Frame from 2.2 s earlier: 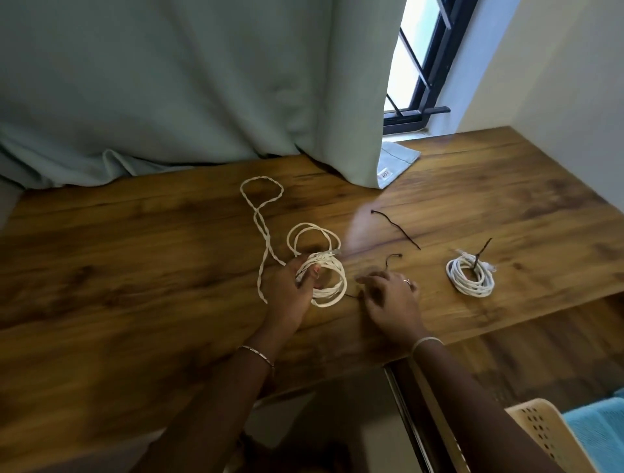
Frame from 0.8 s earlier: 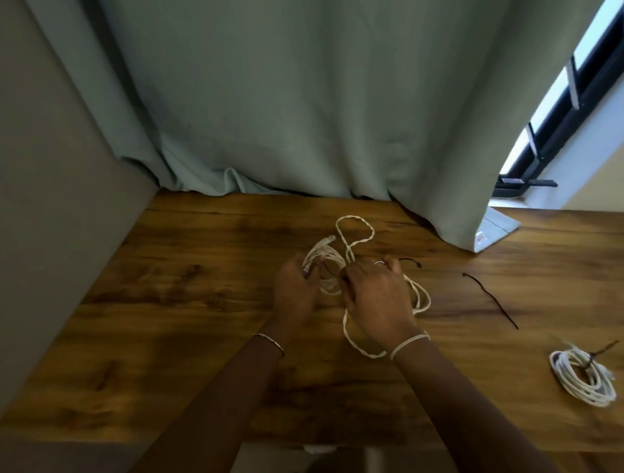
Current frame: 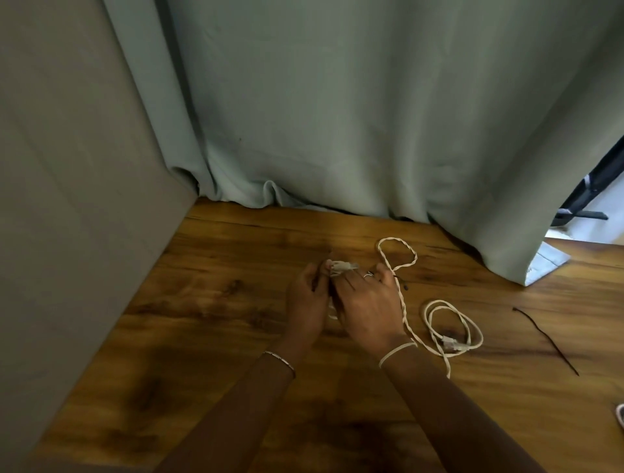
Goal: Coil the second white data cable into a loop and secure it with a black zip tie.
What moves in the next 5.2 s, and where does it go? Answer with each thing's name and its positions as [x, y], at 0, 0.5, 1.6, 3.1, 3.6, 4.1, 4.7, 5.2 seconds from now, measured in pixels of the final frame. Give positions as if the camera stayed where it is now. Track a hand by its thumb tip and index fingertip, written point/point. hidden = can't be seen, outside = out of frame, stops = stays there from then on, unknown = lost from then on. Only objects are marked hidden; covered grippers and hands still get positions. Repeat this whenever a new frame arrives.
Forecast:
coiled white data cable: [338, 273] [324, 273] [326, 271] [324, 274] [326, 276] [326, 277] [329, 281] [333, 282]
left hand: [330, 260]/[337, 261] [314, 252]/[314, 255] [318, 245]/[317, 243] [321, 250]/[320, 245] [321, 250]/[321, 247] [325, 250]/[323, 249] [326, 253]/[327, 251] [328, 253]/[329, 252]
right hand: [342, 290]/[340, 287] [341, 276]/[341, 272] [328, 240]/[331, 231] [325, 242]/[326, 240] [324, 247]/[326, 244] [326, 248]/[326, 245] [331, 246]/[330, 244] [331, 246]/[330, 242]

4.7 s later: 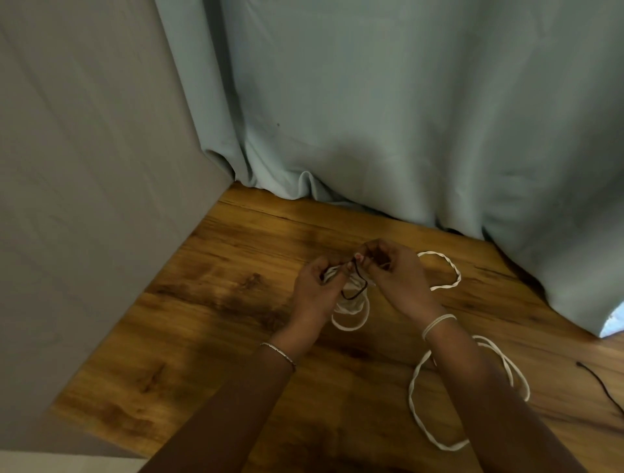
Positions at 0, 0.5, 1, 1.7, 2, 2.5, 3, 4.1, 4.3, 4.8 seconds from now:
coiled white data cable: [349, 296] [353, 298] [352, 300] [359, 302] [364, 303] [371, 300] [356, 282] [342, 285] [336, 294] [342, 295]
black zip tie: [362, 284] [357, 280] [354, 280] [366, 247] [367, 254] [367, 273] [349, 267] [339, 264] stops
left hand: [350, 264]/[351, 262] [352, 264]/[354, 263] [355, 263]/[353, 257] [358, 269]/[352, 277] [364, 269]/[361, 277] [368, 294]/[368, 263] [352, 271]/[350, 261] [345, 272]/[347, 266] [345, 277]/[349, 274] [346, 276]/[350, 273]
right hand: [357, 256]/[356, 255] [358, 257]/[357, 253] [358, 251]/[357, 248] [386, 210]/[385, 208] [380, 223]/[381, 222] [371, 265]/[368, 271] [359, 295]/[357, 300] [351, 294]/[353, 256] [344, 295]/[337, 278] [353, 289]/[350, 274]

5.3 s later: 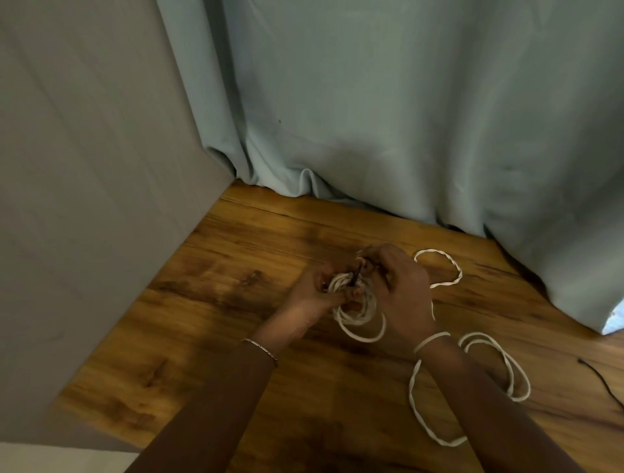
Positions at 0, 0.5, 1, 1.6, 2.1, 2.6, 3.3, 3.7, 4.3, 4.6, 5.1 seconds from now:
coiled white data cable: [355, 304] [357, 311] [357, 313] [352, 309] [343, 305] [337, 307] [348, 345] [349, 354] [346, 344] [349, 346] [354, 349]
black zip tie: [356, 276] [359, 275] [362, 283] [351, 283] [346, 279] [342, 280] [351, 314] [351, 322] [349, 314] [352, 316] [365, 319]
left hand: [357, 295]/[359, 272] [357, 304]/[354, 282] [358, 301]/[357, 273] [354, 293]/[350, 279] [350, 292]/[349, 277] [344, 293]/[348, 279] [351, 326]/[360, 314] [351, 330]/[359, 320] [350, 325]/[354, 310] [353, 328]/[357, 312] [364, 330]/[367, 317]
right hand: [370, 266]/[359, 256] [370, 250]/[367, 250] [366, 284]/[356, 288] [372, 265]/[365, 267] [347, 315]/[355, 276] [342, 315]/[333, 308] [363, 323]/[364, 319] [357, 323]/[362, 321] [353, 316]/[352, 311] [359, 323]/[358, 319] [374, 328]/[374, 319]

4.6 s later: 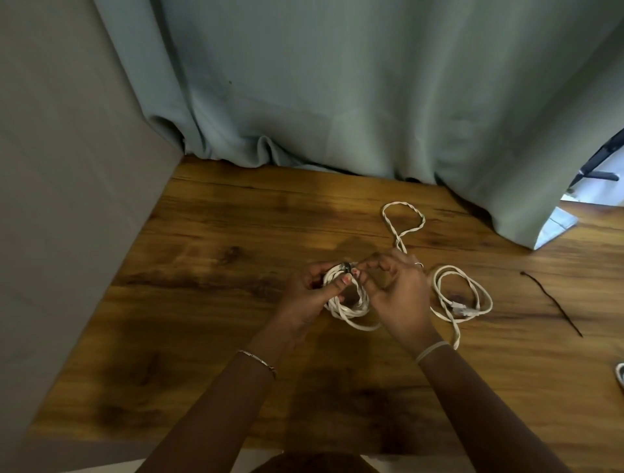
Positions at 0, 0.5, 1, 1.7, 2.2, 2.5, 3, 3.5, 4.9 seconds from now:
coiled white data cable: [347, 296] [359, 302] [362, 304] [360, 294] [419, 299] [508, 309] outside outside outside
black zip tie: [347, 267] [360, 267] [364, 273] [364, 273] [405, 278] [463, 284] [542, 301] [621, 321] outside
left hand: [349, 279]/[349, 265] [361, 278]/[361, 265] [366, 282]/[362, 269] [362, 288]/[357, 266] [403, 295]/[397, 273] [456, 298]/[452, 282] [546, 310]/[543, 314] outside/[616, 334] outside/[618, 300]
right hand: [354, 273]/[353, 269] [370, 274]/[369, 265] [377, 282]/[373, 274] [366, 284]/[367, 278] [406, 290]/[422, 271] [471, 294]/[471, 283] [565, 320]/[558, 301] outside outside

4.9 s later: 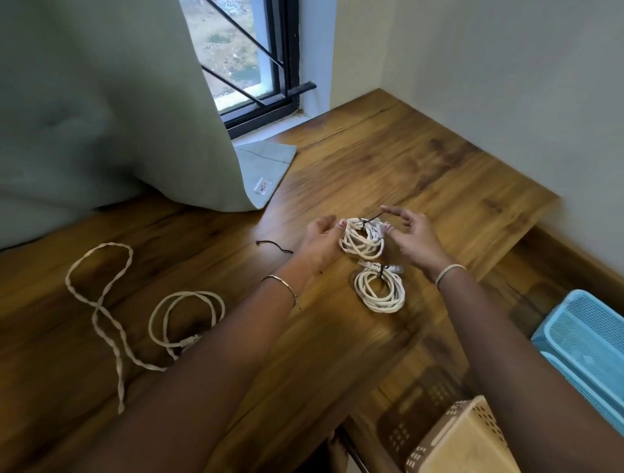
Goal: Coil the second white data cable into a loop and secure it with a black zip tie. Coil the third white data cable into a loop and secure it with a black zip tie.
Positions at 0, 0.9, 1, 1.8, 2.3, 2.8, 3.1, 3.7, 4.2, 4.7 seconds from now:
coiled white data cable: [362, 239] [240, 331] [240, 331] [240, 331] [240, 331] [240, 331] [240, 331] [240, 331] [240, 331] hidden
black zip tie: [367, 222] [343, 234] [343, 234] [343, 234] [343, 234] hidden hidden hidden hidden hidden
twisted white data cable: [137, 327] [137, 327] [161, 358] [138, 374] [57, 363] outside outside [57, 461] [53, 370] [44, 366]
left hand: [345, 222]/[333, 219] [141, 335]/[147, 316] [128, 351]/[134, 330] [85, 375]/[90, 364] outside outside outside outside outside outside
right hand: [382, 225]/[379, 207] [196, 327]/[193, 294] [178, 347]/[179, 315] [155, 349]/[161, 338] [85, 359]/[80, 330] outside outside outside outside outside

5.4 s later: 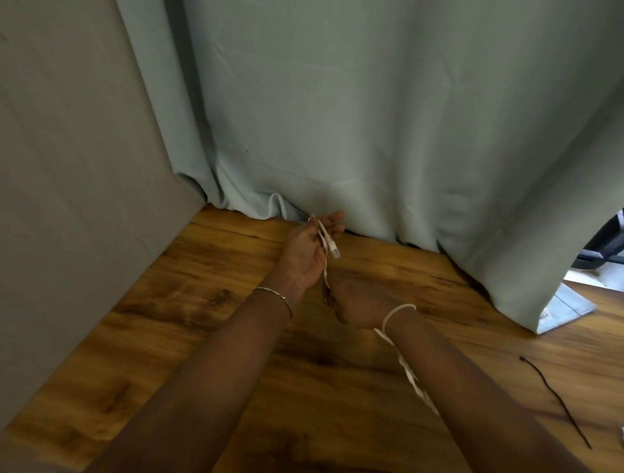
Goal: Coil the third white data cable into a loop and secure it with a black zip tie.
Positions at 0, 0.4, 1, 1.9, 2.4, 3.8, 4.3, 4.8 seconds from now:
twisted white data cable: [330, 273] [315, 274] [344, 289] [320, 335] [316, 302] [305, 284] [317, 264] [300, 272]
left hand: [318, 219]/[338, 217] [318, 229]/[330, 233] [327, 244]/[338, 269] [295, 220]/[304, 226] [291, 246]/[293, 265] [290, 239]/[284, 255] [290, 226]/[293, 242] [271, 222]/[286, 226]
right hand: [328, 297]/[329, 291] [319, 285]/[316, 279] [333, 258]/[343, 257] [310, 302]/[305, 293] [305, 267]/[294, 260] [299, 256]/[302, 263] [307, 280]/[305, 251] [302, 333]/[295, 320]

